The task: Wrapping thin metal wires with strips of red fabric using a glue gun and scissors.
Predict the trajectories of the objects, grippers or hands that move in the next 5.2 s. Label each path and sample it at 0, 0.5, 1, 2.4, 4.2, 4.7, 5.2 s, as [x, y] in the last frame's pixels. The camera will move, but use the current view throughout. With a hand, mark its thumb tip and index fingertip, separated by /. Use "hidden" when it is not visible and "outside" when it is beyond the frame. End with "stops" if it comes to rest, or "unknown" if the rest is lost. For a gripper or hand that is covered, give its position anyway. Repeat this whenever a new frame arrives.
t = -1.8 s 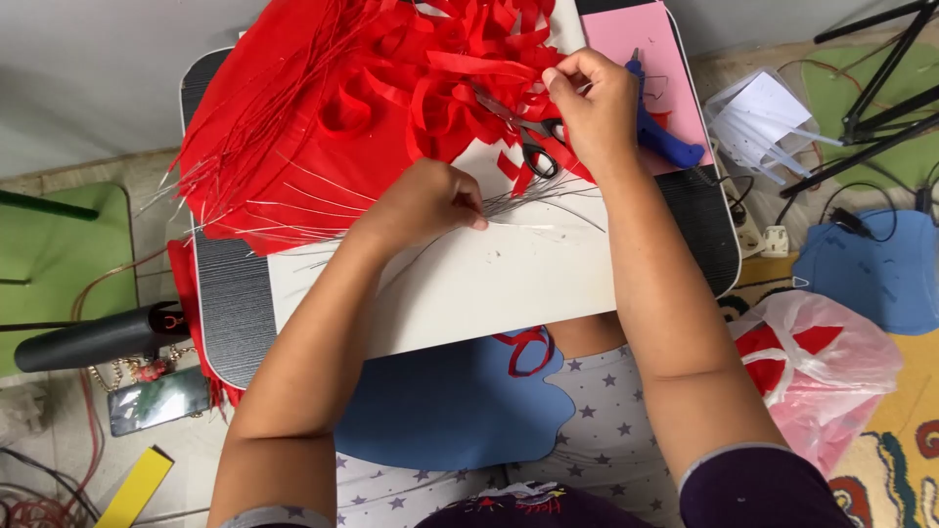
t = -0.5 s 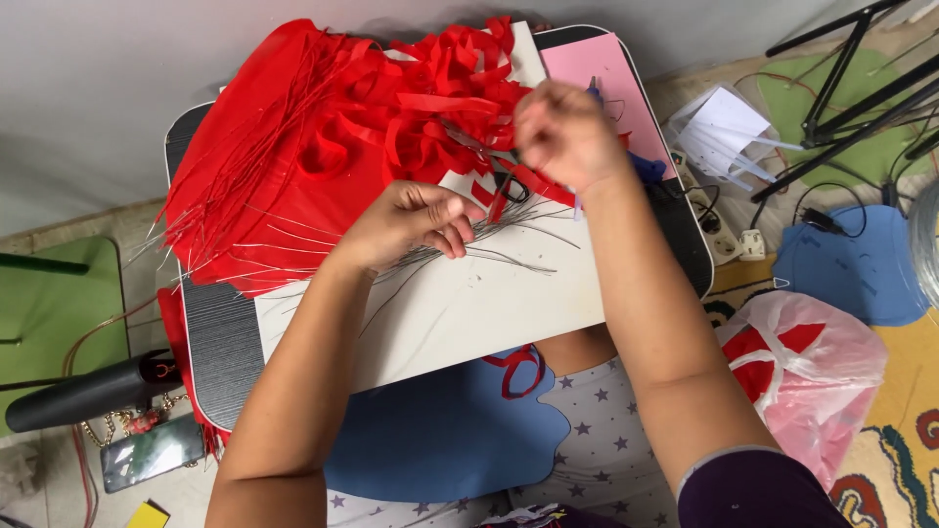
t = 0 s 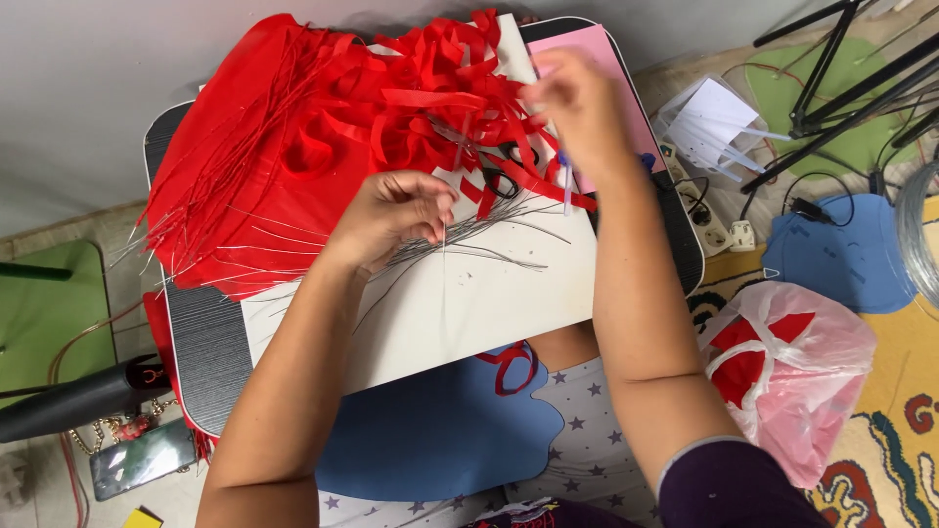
thin metal wire: [445, 252] [432, 240] [419, 221] stops
blue hot glue gun: [624, 150] [568, 121] [447, 95] [468, 101] [483, 109] [495, 104] [485, 111]
left hand: [448, 207]/[452, 198] [418, 167]/[422, 154] [411, 160]/[410, 141] [425, 167]/[424, 145] stops
right hand: [537, 86]/[532, 69] [592, 154]/[590, 115] [507, 129]/[485, 142] [492, 136]/[500, 168] [490, 143]/[503, 177] [496, 135]/[507, 169] [485, 146]/[502, 179]

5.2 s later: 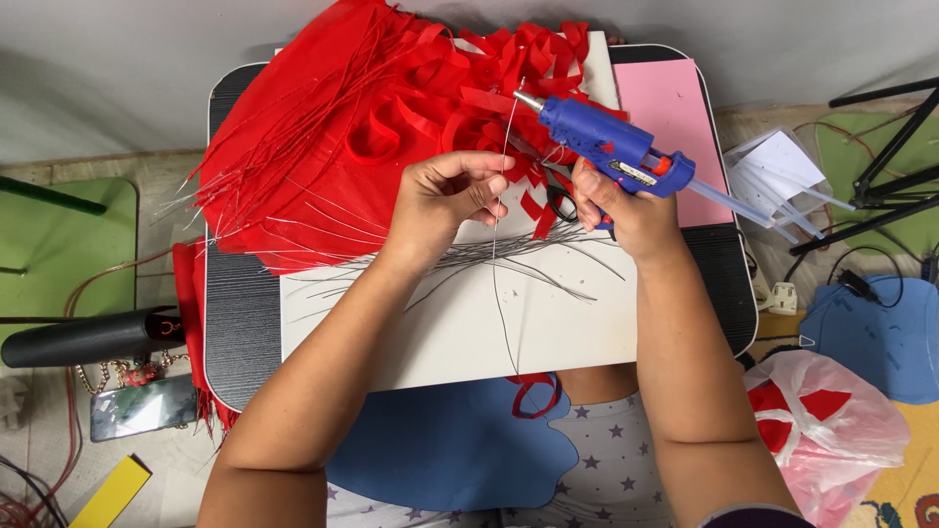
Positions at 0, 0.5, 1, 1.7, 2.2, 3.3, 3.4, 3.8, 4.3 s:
thin metal wire: [494, 235] [494, 233] [493, 233] [494, 233] [493, 233] [418, 254] [422, 249] [439, 241] [445, 234]
blue hot glue gun: [610, 145] [610, 147] [612, 144] [615, 143] [614, 137] [656, 157] stops
long red fabric strip: [496, 101] [496, 101] [496, 101] [496, 101] [496, 101] [496, 101] [506, 108] [524, 76] [521, 102]
left hand: [506, 180]/[507, 159] [504, 180]/[505, 159] [501, 181]/[507, 161] [501, 182]/[508, 162] [503, 181]/[504, 160] [421, 135]/[434, 133] [426, 134]/[439, 132] [434, 132]/[447, 128] [437, 131]/[459, 135]
right hand: [577, 172]/[585, 209] [580, 171]/[585, 206] [581, 172]/[582, 181] [586, 170]/[584, 167] [578, 161]/[583, 189] [553, 68]/[561, 84] [522, 118]/[531, 97] [534, 104]/[536, 112] [541, 105]/[552, 112]

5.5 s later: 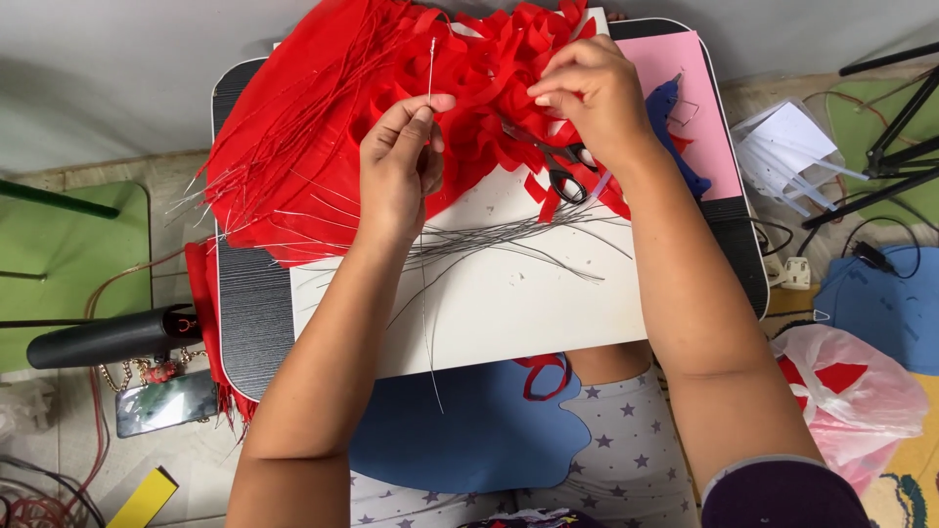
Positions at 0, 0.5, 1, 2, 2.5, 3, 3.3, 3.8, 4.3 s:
thin metal wire: [424, 232] [431, 237] [430, 229] [433, 244] [433, 250] [432, 244] [436, 239] [439, 234] [455, 243]
long red fabric strip: [531, 81] [634, 4] [634, 3] [501, 92] [498, 86] [507, 81] [514, 84] [542, 109] [562, 80]
left hand: [423, 112]/[449, 101] [436, 116]/[456, 108] [422, 111]/[441, 99] [455, 132]/[469, 111] [477, 148]/[494, 126] [483, 152]/[498, 132] [487, 156]/[503, 134] [493, 157]/[508, 138] [499, 159]/[518, 144]
right hand: [541, 93]/[530, 87] outside outside [495, 107]/[522, 114] [505, 92]/[517, 113] [499, 95]/[543, 75] [501, 81]/[515, 92] [526, 82]/[526, 97] [541, 93]/[543, 108]

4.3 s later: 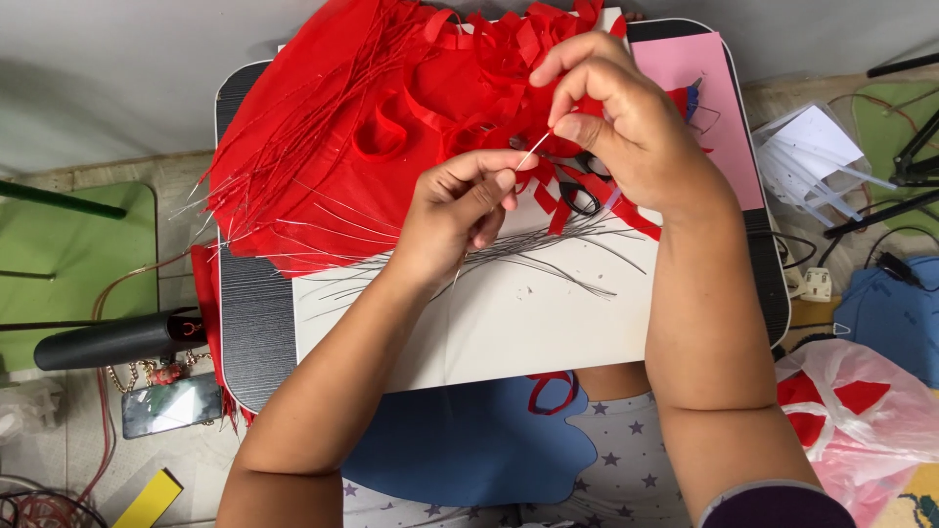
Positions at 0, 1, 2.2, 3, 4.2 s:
thin metal wire: [461, 264] [457, 288] [481, 304] [480, 286] hidden
long red fabric strip: [580, 111] [551, 105] [505, 141] [484, 94] [402, 57]
left hand: [508, 177]/[529, 161] [502, 178]/[520, 157] [493, 166]/[476, 122] [435, 124]/[418, 92] [367, 98]/[367, 96]
right hand: [555, 111]/[557, 126] [550, 118]/[532, 95] [490, 148]/[495, 152] [457, 164]/[459, 192] outside

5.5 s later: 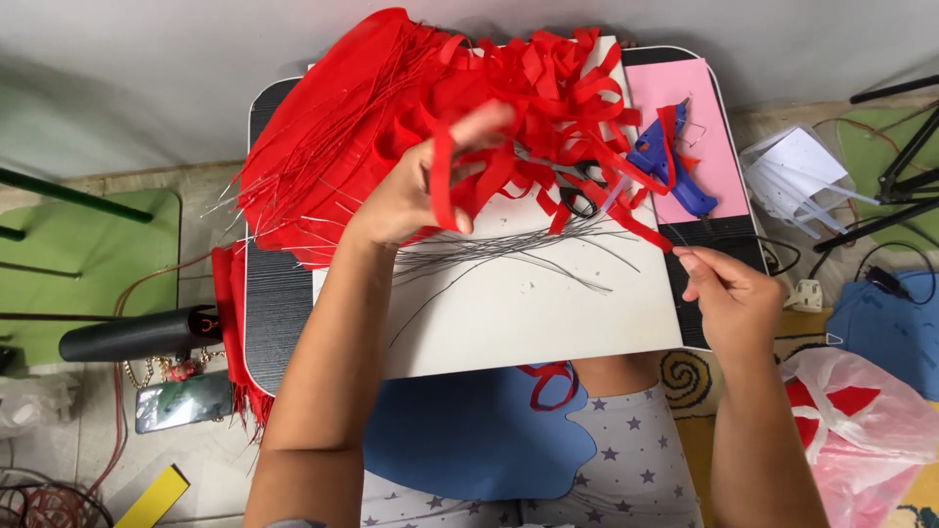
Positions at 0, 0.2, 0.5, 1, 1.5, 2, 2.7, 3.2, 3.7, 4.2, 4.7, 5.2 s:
thin metal wire: [697, 264] [699, 263] [703, 262] [633, 254] [592, 276] [539, 219] [534, 211] [565, 223] [568, 222] [561, 221] [551, 257] [580, 238]
long red fabric strip: [443, 169] [424, 145] [539, 142] [486, 176] [477, 165] [482, 169] [487, 168] [499, 165] [490, 150] [446, 133] [474, 147] [486, 149]
left hand: [471, 222]/[489, 109] [436, 136]/[393, 45] [429, 267]/[464, 264] [501, 164]/[501, 169] [489, 158]/[490, 163] [485, 158]/[485, 174] [494, 166]/[490, 181] [499, 159]/[499, 165] [488, 147]/[488, 146] [443, 120]/[448, 127] [477, 139]/[479, 141] [484, 150]/[485, 147]
right hand: [689, 258]/[686, 246] [738, 259]/[731, 246] [731, 269]/[722, 256] [683, 272]/[676, 265] [611, 294]/[606, 290] [670, 196]/[698, 151] [580, 147]/[552, 114] [525, 180]/[521, 187] [542, 184]/[538, 182] [579, 232]/[579, 228] [573, 269]/[563, 276] [599, 259]/[600, 249]

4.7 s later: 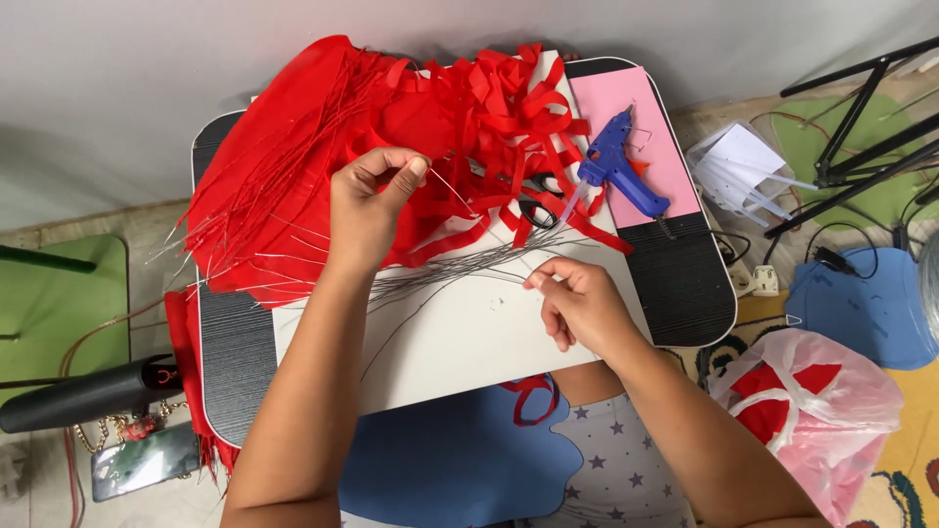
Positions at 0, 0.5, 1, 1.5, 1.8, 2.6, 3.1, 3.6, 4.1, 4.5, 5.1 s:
thin metal wire: [514, 271] [540, 249] [518, 257] [513, 266] [502, 267] [478, 285] stops
blue hot glue gun: [612, 158] [612, 158] [610, 154] [695, 101] [547, 121] [516, 169] [515, 174] [520, 168] stops
left hand: [426, 160]/[429, 161] [436, 169]/[437, 166] [432, 170]/[436, 167] [423, 166]/[425, 164] [423, 170]/[421, 165] [414, 176]/[413, 172] [417, 175]/[416, 172] [425, 179]/[425, 173] stops
right hand: [538, 281]/[529, 288] [562, 268]/[562, 258] [623, 203]/[642, 160] [653, 153]/[661, 128] [543, 156]/[531, 164] [510, 193]/[505, 212] [508, 196]/[508, 217] [512, 191]/[513, 213] [513, 191]/[521, 219] stops

